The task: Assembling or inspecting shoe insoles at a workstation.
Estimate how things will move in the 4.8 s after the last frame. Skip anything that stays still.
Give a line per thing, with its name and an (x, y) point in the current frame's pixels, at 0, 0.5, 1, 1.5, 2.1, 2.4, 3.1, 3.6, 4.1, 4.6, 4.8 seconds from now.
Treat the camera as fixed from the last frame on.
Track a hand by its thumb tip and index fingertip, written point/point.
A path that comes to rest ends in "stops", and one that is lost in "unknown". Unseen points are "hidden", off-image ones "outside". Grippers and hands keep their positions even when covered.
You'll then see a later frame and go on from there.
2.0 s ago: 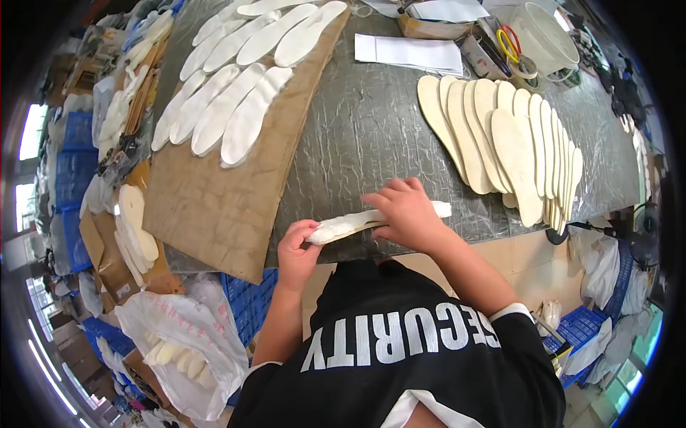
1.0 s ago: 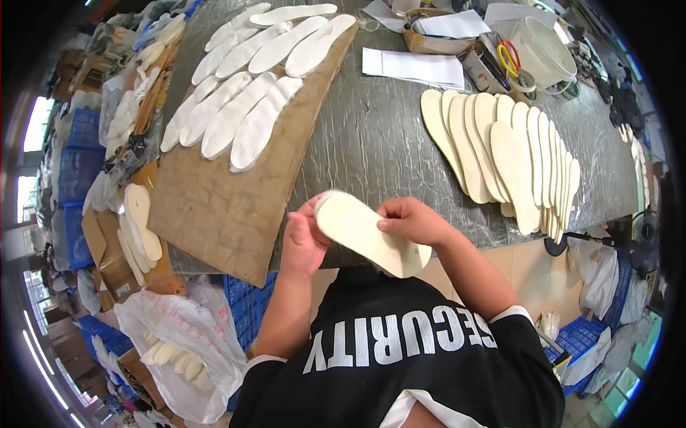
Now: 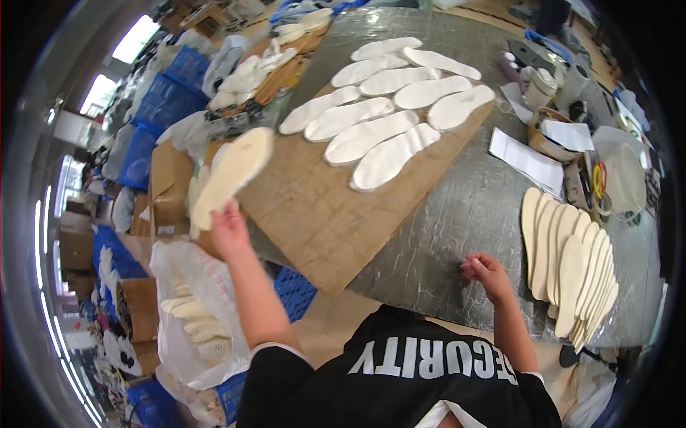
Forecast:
cream felt insole: (570, 284) (570, 284) (570, 277) (571, 275) (483, 286) (513, 319) (490, 261) stops
white fleece insole liner: (393, 156) (393, 156) (393, 156) (393, 156) (423, 164) (467, 257) (490, 269) (480, 276) stops
left hand: (207, 212)/(209, 201) (273, 231)/(271, 232) (283, 243)/(281, 246) (454, 273)/(455, 262) (400, 198)/(399, 197) (476, 315)/(478, 311) (457, 286)/(471, 249) (452, 281)/(472, 255) stops
right hand: (473, 259)/(467, 257) (453, 248)/(449, 247) (559, 300)/(573, 295) (563, 310)/(565, 299) (463, 317)/(467, 304) (480, 340)/(487, 323) (505, 283)/(508, 269) (499, 281)/(494, 266) stops

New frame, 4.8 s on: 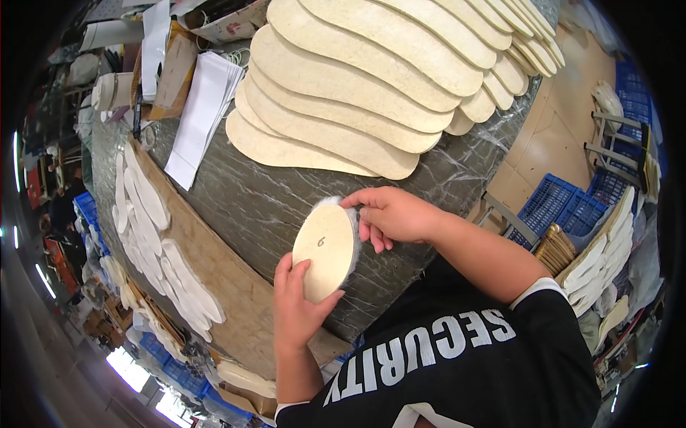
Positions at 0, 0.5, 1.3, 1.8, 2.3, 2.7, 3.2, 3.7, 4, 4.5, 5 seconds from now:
cream felt insole: (323, 255) (325, 256) (327, 274) (327, 274) (318, 270) (297, 278) (304, 279) (311, 276) stops
white fleece insole liner: (354, 238) (334, 202) (306, 272) (304, 271) (287, 282) (270, 299) (288, 289) (291, 291) (289, 295) stops
left hand: (337, 295)/(306, 264) (343, 294)/(310, 261) (305, 293)/(303, 290) (306, 290)/(305, 284) (298, 308)/(291, 299) (294, 291)/(295, 282) (293, 289)/(294, 289) (302, 295)/(302, 293) (301, 300)/(303, 297) (297, 306)/(300, 303) (301, 308)/(303, 305)
right hand: (363, 217)/(343, 208) (358, 247)/(330, 199) (375, 276)/(312, 243) (369, 278)/(307, 243) (333, 299)/(286, 268) (296, 292)/(290, 293) (298, 290)/(293, 285) (300, 286)/(295, 281) stops

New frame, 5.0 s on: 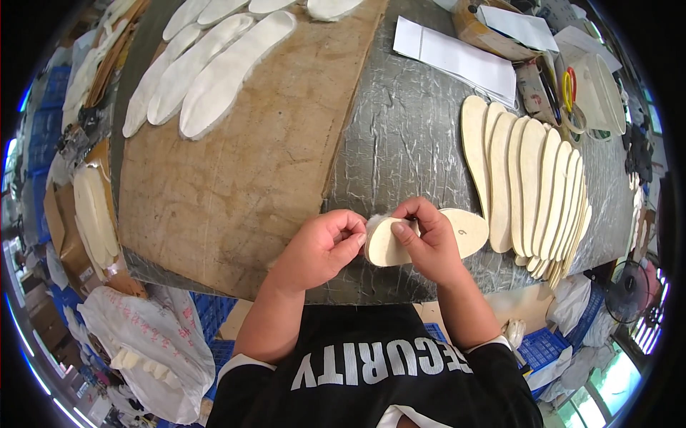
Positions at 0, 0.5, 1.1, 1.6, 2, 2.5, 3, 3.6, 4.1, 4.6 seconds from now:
cream felt insole: (424, 238) (425, 238) (427, 236) (418, 239) (402, 246) (383, 258) (409, 295) (405, 316) (401, 300) (395, 281)
white fleece insole liner: (374, 223) (375, 229) (384, 227) (376, 235) (375, 236) (361, 233) (405, 306) (400, 328) (389, 308) (385, 289)
left hand: (360, 240)/(365, 239) (348, 234)/(356, 239) (371, 234)/(362, 243) (362, 248)/(351, 243) (354, 254)/(344, 242) (333, 229)/(329, 225) (378, 292)/(382, 267) (374, 303)/(377, 301) (358, 292)/(354, 292) (351, 282)/(353, 280)
right hand: (394, 225)/(396, 220) (381, 246)/(396, 237) (381, 251)/(395, 241) (383, 255)/(394, 235) (391, 254)/(399, 233) (374, 252)/(379, 243) (383, 258)/(367, 270) (365, 302)/(358, 307) (407, 312)/(408, 293) (390, 288)/(401, 276)

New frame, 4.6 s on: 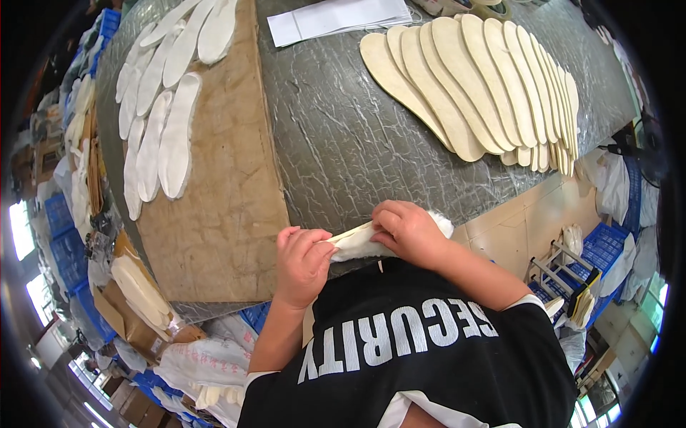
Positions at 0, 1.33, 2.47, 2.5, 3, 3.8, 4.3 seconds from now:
cream felt insole: (373, 233) (372, 244) (368, 247) (366, 247) (368, 200) (215, 208) (136, 267)
white fleece insole liner: (367, 245) (363, 253) (368, 254) (366, 254) (362, 198) (215, 208) (136, 267)
left hand: (333, 250)/(329, 247) (338, 255)/(333, 254) (329, 258)/(323, 256) (329, 258)/(323, 256) (345, 224)/(326, 191) (228, 279)/(197, 269) (165, 208)/(164, 207)
right hand: (374, 242)/(377, 227) (371, 254)/(368, 239) (405, 245)/(407, 224) (405, 247)/(407, 226) (373, 222)/(372, 185) (414, 185)/(412, 163) (366, 203)/(360, 192)

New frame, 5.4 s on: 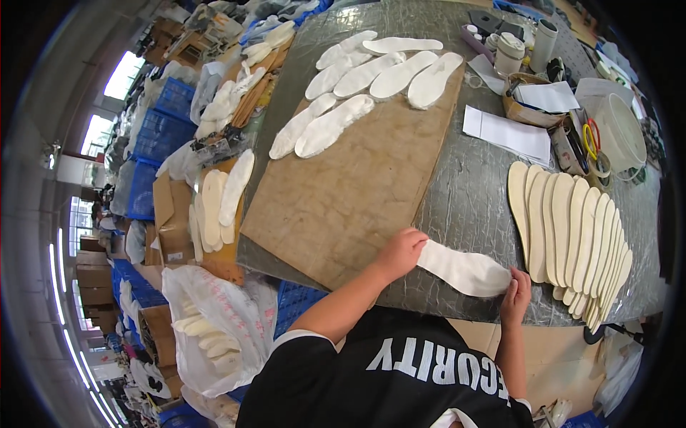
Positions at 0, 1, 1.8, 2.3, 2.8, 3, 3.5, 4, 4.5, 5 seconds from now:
white fleece insole liner: (463, 269) (463, 260) (463, 260) (463, 260) (463, 260) (463, 260) (463, 260) (490, 288) stops
cream felt insole: hidden (624, 282) (621, 284) (641, 289) hidden (634, 328) (528, 253) (490, 278) stops
left hand: (425, 248)/(427, 241) (519, 289)/(535, 281) (552, 289)/(568, 281) (573, 256)/(572, 253) (575, 271)/(571, 270) (592, 271)/(585, 266) (487, 278)/(489, 241) (433, 285)/(457, 264) stops
right hand: (510, 280)/(511, 270) (569, 289)/(574, 279) (598, 316)/(599, 312) (648, 302)/(647, 301) unknown

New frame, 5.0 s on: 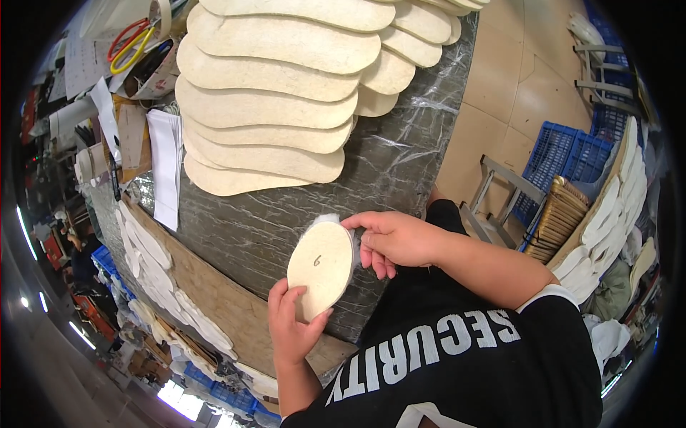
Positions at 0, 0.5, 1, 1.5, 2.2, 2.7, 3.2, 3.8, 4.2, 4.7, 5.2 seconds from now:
white fleece insole liner: (353, 244) (355, 245) (359, 246) (346, 278) (353, 279) (340, 292) (360, 258) (309, 272) (309, 268) (341, 245) (332, 226)
cream felt insole: (319, 270) (325, 269) (328, 267) (328, 264) (331, 266) (330, 266) (328, 273) (332, 301) (330, 300) (336, 279) (317, 256)
left hand: (327, 313)/(302, 291) (331, 312)/(307, 288) (332, 311)/(311, 288) (317, 307)/(307, 289) (328, 307)/(311, 290) (310, 304)/(308, 289) (324, 316)/(316, 294) (340, 317)/(307, 297) (321, 304)/(308, 299) (340, 283)/(329, 277) (327, 267)/(323, 267)
right hand: (366, 239)/(343, 230) (369, 241)/(344, 232) (376, 276)/(358, 270) (391, 297)/(354, 268) (386, 301)/(358, 282) (389, 301)/(357, 276) (378, 263)/(376, 243) (363, 274)/(340, 246) (372, 264)/(349, 249) (391, 241)/(368, 221) (395, 251)/(376, 182)

